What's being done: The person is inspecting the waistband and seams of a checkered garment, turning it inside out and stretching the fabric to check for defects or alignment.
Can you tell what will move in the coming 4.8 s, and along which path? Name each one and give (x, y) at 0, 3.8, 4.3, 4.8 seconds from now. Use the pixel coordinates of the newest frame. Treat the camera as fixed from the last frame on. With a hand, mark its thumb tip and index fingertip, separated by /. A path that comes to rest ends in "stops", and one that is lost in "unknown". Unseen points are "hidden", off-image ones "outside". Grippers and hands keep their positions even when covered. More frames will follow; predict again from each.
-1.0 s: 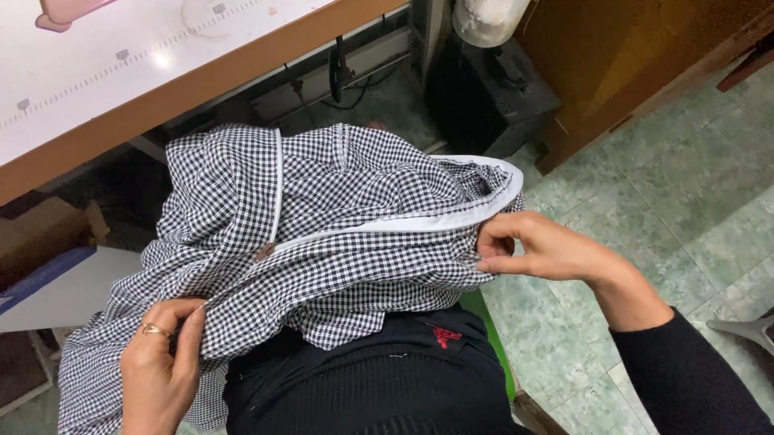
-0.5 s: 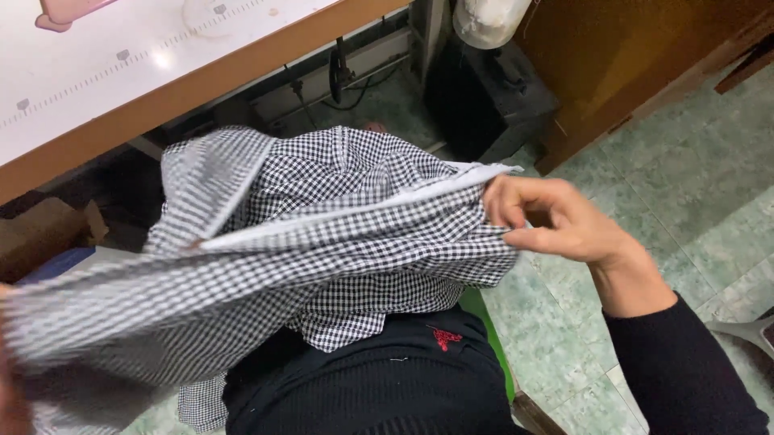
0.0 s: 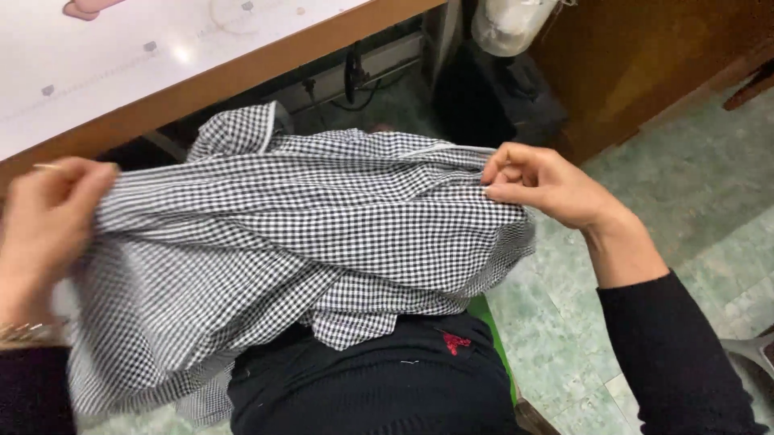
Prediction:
black-and-white checkered garment: (302, 236) hidden (320, 260) (338, 240)

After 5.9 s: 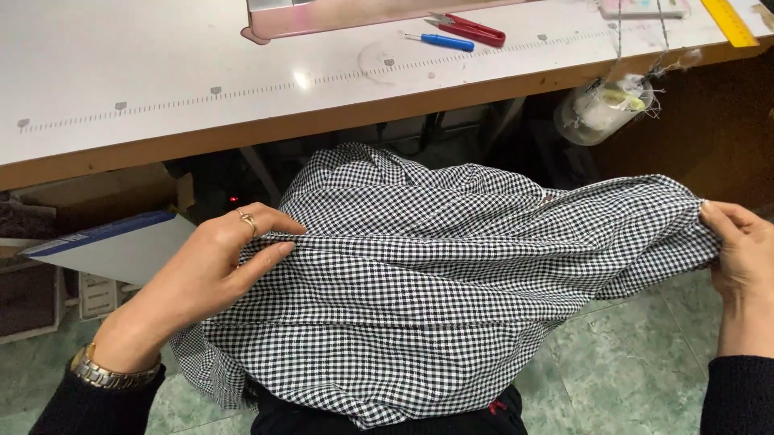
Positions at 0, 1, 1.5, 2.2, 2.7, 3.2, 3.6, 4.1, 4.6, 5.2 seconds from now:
black-and-white checkered garment: (405, 278) (400, 268) (403, 266) (400, 268) (390, 266) (390, 268) (388, 267) (346, 254) (399, 248) (428, 230)
left hand: (290, 248)/(306, 234) (191, 223)/(215, 209) (200, 246)/(231, 239) (272, 256)/(276, 250) (232, 252)/(242, 253) (214, 231)/(226, 236) (230, 244)/(239, 247) (88, 211)/(96, 213) (380, 186)/(380, 150) (532, 156)/(539, 152)
right hand: (701, 208)/(701, 203) (685, 207)/(686, 201) (692, 215)/(689, 207) (684, 229)/(679, 221) (668, 214)/(660, 209) (680, 218)/(670, 211) (671, 210)/(661, 205) (604, 210)/(592, 219) (566, 187)/(553, 193) (586, 204)/(583, 186)

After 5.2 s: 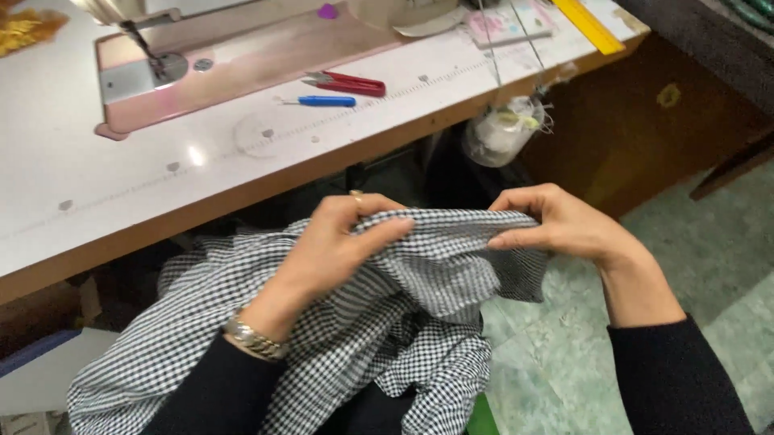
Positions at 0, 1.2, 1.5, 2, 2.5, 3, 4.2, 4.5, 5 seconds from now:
black-and-white checkered garment: (327, 320) (314, 347) (316, 356) (321, 353) (331, 355) (342, 333) (199, 389) (207, 361) (242, 296)
left hand: (410, 224)/(419, 216) (270, 391)/(299, 378) (276, 400)/(303, 382) (291, 388)/(303, 367) (301, 372)/(312, 350) (257, 345)/(276, 321) (402, 323)/(353, 229) (395, 275)/(352, 275) (320, 212)/(333, 215)
right hand: (489, 247)/(483, 229) (529, 300)/(517, 297) (487, 282)/(476, 288) (487, 250)/(487, 253) (507, 293)/(499, 286) (583, 227)/(576, 227) (413, 213)/(412, 229) (359, 235)/(373, 249) (348, 27)/(358, 48)

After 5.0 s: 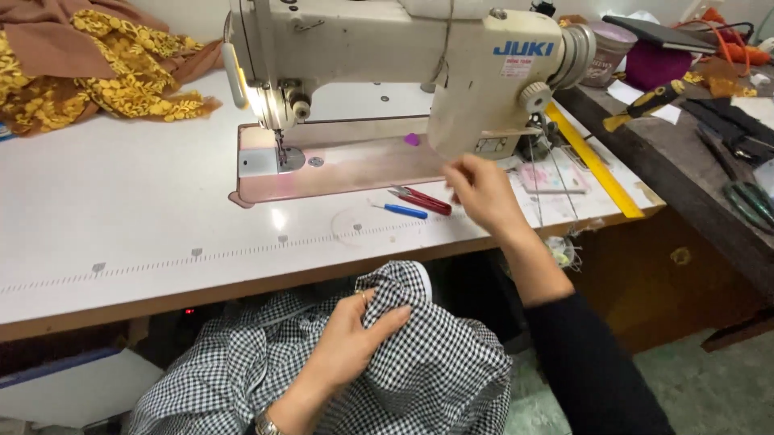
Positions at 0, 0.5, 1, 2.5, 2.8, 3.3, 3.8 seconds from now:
black-and-white checkered garment: (333, 362) (319, 332) (308, 344) (319, 354) (340, 344) (344, 347) (360, 396)
purple tailor's chalk: (412, 140) (403, 137) (395, 135) (413, 157) (402, 168) (409, 173) (409, 173)
left hand: (408, 308)/(413, 310) (388, 286)/(389, 293) (382, 281)/(388, 291) (393, 321)/(383, 338) (398, 322)/(389, 333) (413, 329)/(402, 343) (365, 392)/(368, 350)
right hand: (446, 171)/(449, 185) (411, 135)/(422, 128) (401, 146)/(401, 139) (414, 153)/(417, 156) (406, 161)/(411, 159) (422, 325)/(426, 318) (446, 377)/(443, 380)

